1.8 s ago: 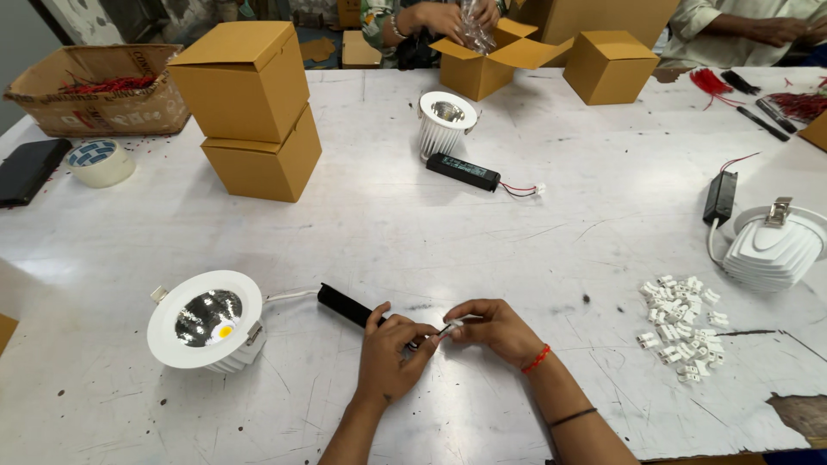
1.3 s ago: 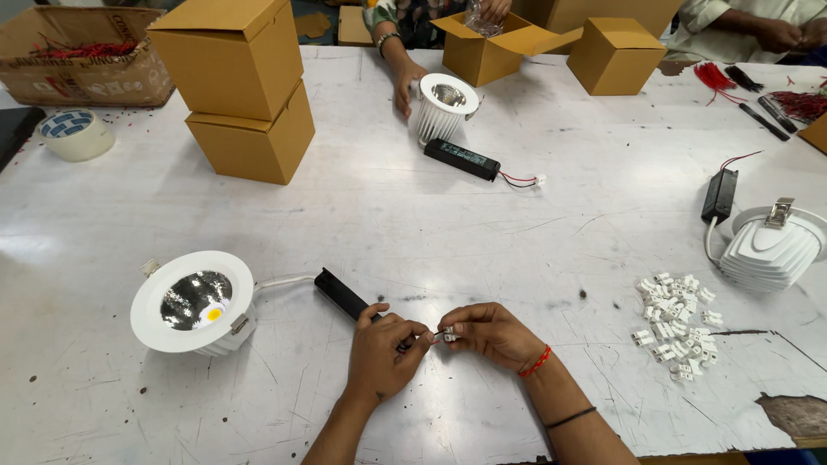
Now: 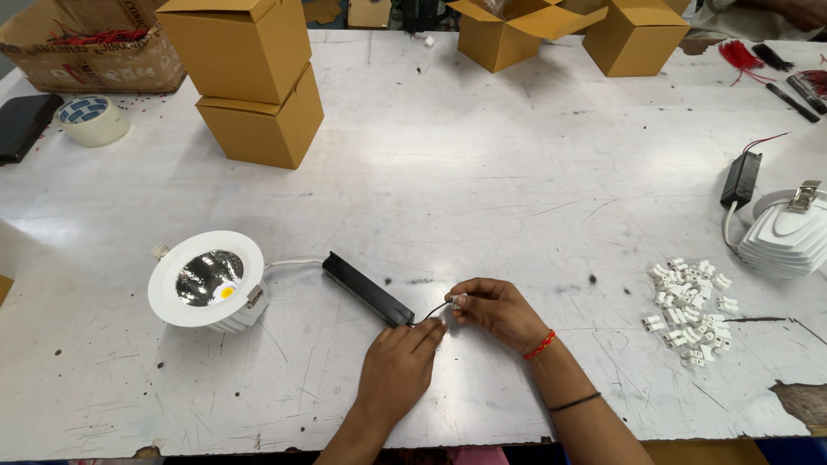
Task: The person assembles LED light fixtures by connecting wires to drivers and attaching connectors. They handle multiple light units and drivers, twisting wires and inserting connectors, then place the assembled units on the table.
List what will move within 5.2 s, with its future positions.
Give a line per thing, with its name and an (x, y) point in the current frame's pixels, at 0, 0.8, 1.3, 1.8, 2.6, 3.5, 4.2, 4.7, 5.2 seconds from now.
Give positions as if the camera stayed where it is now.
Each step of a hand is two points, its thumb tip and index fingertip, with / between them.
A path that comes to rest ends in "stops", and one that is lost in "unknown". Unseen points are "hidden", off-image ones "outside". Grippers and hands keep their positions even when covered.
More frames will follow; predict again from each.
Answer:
white LED downlight: (209, 282) (209, 282) (209, 282) (244, 256) (437, 100) stops
black LED driver with wires: (368, 289) (366, 282) (363, 280) (390, 257) (459, 159) (463, 131) stops
small white wire connector: (457, 301) (453, 309) (446, 304) (483, 259) hidden (462, 188) stops
white LED downlight: (786, 234) (786, 234) (786, 234) (786, 234) (786, 234) (790, 220) (562, 211) (400, 323) (392, 353)
black LED driver with wires: (740, 180) (740, 180) (740, 180) (740, 180) (740, 180) (740, 180) (563, 166) (444, 219) (445, 225)
left hand: (435, 344)/(439, 325) (435, 332)/(436, 323) (429, 334)/(420, 322) (298, 277)/(260, 255) (447, 194)/(431, 178) (481, 280)/(468, 248) (477, 277)/(460, 252) (425, 344)/(404, 283) (407, 399)/(396, 325)
right hand: (461, 297)/(451, 293) (459, 319)/(449, 307) (457, 312)/(449, 299) (468, 274)/(465, 258) (442, 185)/(451, 178) (760, 201)/outside (532, 247)/(605, 205) (419, 379)/(448, 318) (455, 271)/(449, 224)

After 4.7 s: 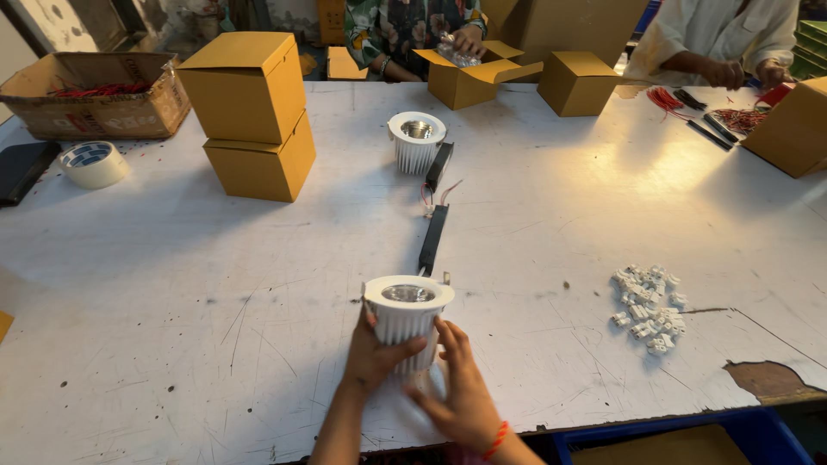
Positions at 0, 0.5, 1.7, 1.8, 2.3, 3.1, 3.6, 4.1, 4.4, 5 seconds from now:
white LED downlight: (407, 316) (403, 343) (271, 264) stops
black LED driver with wires: (433, 238) (431, 246) (447, 320) (448, 324) (438, 334) (371, 344) stops
small white wire connector: hidden hidden hidden hidden (623, 315) (548, 308) (493, 303) stops
left hand: (426, 343)/(402, 294) (411, 397)/(396, 333) (430, 324)/(433, 307) (443, 340)/(434, 324) (511, 327)/(511, 308) (451, 311)/(445, 322) (450, 313)/(440, 321) (475, 316)/(469, 316) (468, 314)/(470, 307) (468, 312)/(471, 303)
right hand: (421, 379)/(443, 321) (445, 284)/(437, 242) (447, 378)/(452, 344) (479, 379)/(482, 356) (630, 325)/(627, 310) (474, 326)/(479, 305) (485, 336)/(476, 326) (486, 334)/(482, 326) (488, 331)/(486, 323) (489, 326)/(491, 322)

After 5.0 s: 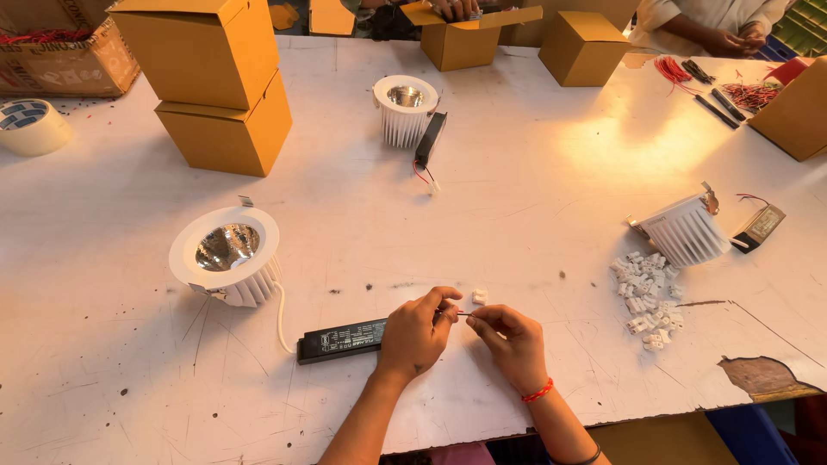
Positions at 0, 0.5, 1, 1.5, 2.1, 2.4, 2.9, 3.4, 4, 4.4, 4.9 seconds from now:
black LED driver with wires: (351, 340) (349, 340) (337, 346) (332, 348) (333, 355) (336, 354) (335, 356) (336, 356) (335, 354) (343, 356) (344, 354)
small white wire connector: (479, 296) (479, 296) (478, 299) (481, 306) (470, 312) (462, 313) (463, 315) (464, 316) (459, 313) (455, 311) (458, 306)
left hand: (452, 309)/(456, 299) (454, 312)/(454, 304) (435, 319)/(438, 314) (428, 319)/(433, 308) (445, 315)/(440, 323) (441, 324)/(441, 316) (439, 334)/(441, 328) (437, 316)/(434, 320) (438, 317)/(433, 318) (443, 311)/(437, 311) (448, 342)/(445, 337)
right hand: (474, 321)/(476, 317) (472, 333)/(471, 332) (467, 309)/(473, 296) (475, 319)/(476, 298) (467, 318)/(467, 310) (471, 309)/(459, 306) (470, 310)/(460, 306) (469, 311)/(478, 303) (461, 312)/(484, 306) (460, 308)/(482, 304) (462, 313)/(454, 300)

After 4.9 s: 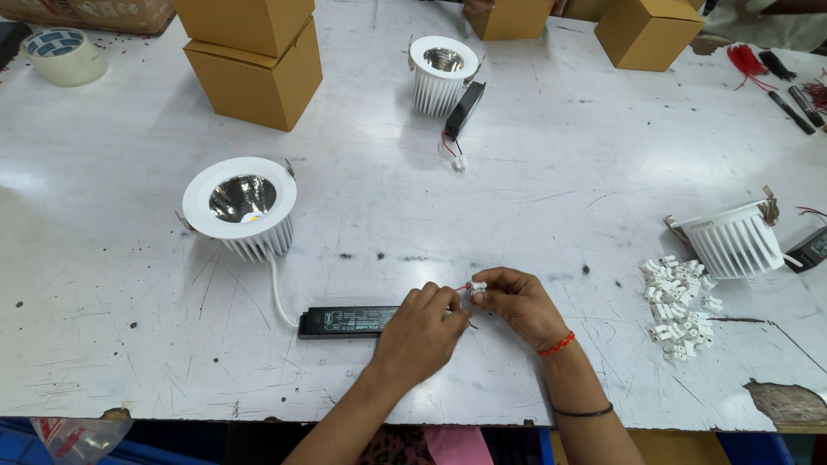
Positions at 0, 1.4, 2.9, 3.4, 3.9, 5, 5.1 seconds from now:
white LED downlight: (242, 207) (242, 207) (413, 84) (433, 65) stops
black LED driver with wires: (355, 322) (360, 322) (448, 130) (450, 121) stops
small white wire connector: (478, 288) (479, 283) hidden (508, 99) stops
small brown cardboard box: (246, 23) (246, 23) (246, 23) (246, 23) (246, 23) (122, 7) (72, 11)
small brown cardboard box: (257, 85) (257, 85) (257, 85) (257, 85) (257, 85) (172, 133) (137, 144)
left hand: (463, 324)/(462, 318) (446, 311)/(422, 284) (450, 145)/(381, 101) (452, 157)/(420, 118) (346, 262)/(329, 233) (141, 122)/(141, 126) (109, 141)/(107, 144)
right hand: (482, 296)/(474, 281) (489, 288)/(481, 272) (479, 188)/(489, 187) (481, 187)/(488, 190) (488, 205)/(491, 205) (240, 184)/(247, 119) (218, 201)/(218, 133)

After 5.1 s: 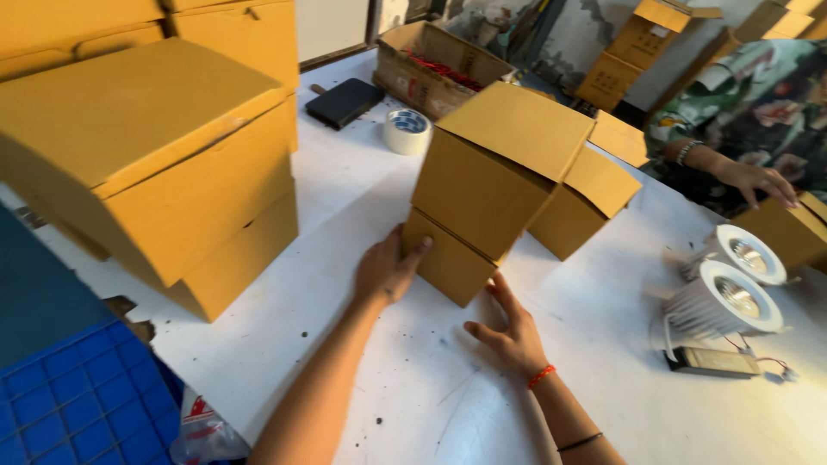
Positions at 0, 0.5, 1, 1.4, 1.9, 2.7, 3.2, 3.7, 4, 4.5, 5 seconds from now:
small brown cardboard box: (501, 168) (335, 78) (319, 73) (290, 87) stops
small brown cardboard box: (452, 258) (343, 180) (326, 177) (313, 191) stops
small brown cardboard box: (585, 203) (585, 203) (585, 203) (585, 203) (566, 207) (491, 416) (466, 426) outside (104, 428) outside (70, 26)
left hand: (427, 240)/(406, 229) (374, 230)/(382, 238) (398, 255)/(388, 277) (397, 254)/(391, 265) (407, 254)/(388, 258) (418, 457)/(399, 391) (382, 407)/(390, 406) outside/(294, 463) outside outside outside
right hand: (466, 325)/(496, 266) (397, 188)/(407, 175) (382, 117)/(357, 133) (388, 136)/(391, 130) (550, 224)/(589, 203) outside/(595, 446) outside/(529, 443) outside outside/(509, 407) (465, 429)/(475, 410) (462, 430)/(470, 412)

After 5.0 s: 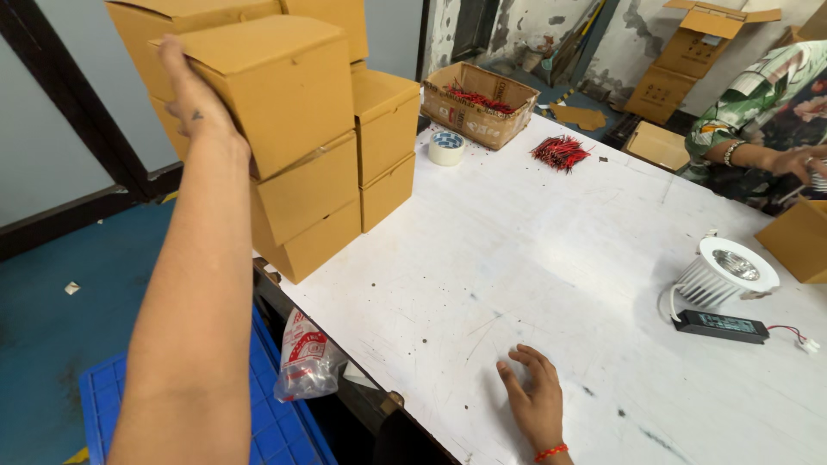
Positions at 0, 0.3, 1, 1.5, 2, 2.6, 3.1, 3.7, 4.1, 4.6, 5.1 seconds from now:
white LED downlight: hidden hidden outside outside outside outside (656, 459) (555, 350) stops
black LED driver with wires: hidden hidden outside outside outside outside outside (698, 441) outside outside outside
left hand: (168, 37)/(176, 92) (278, 216)/(258, 208) outside/(537, 405) unknown
right hand: (502, 366)/(510, 357) (504, 373)/(513, 364) outside outside outside outside outside/(667, 450) outside/(711, 432) outside outside outside

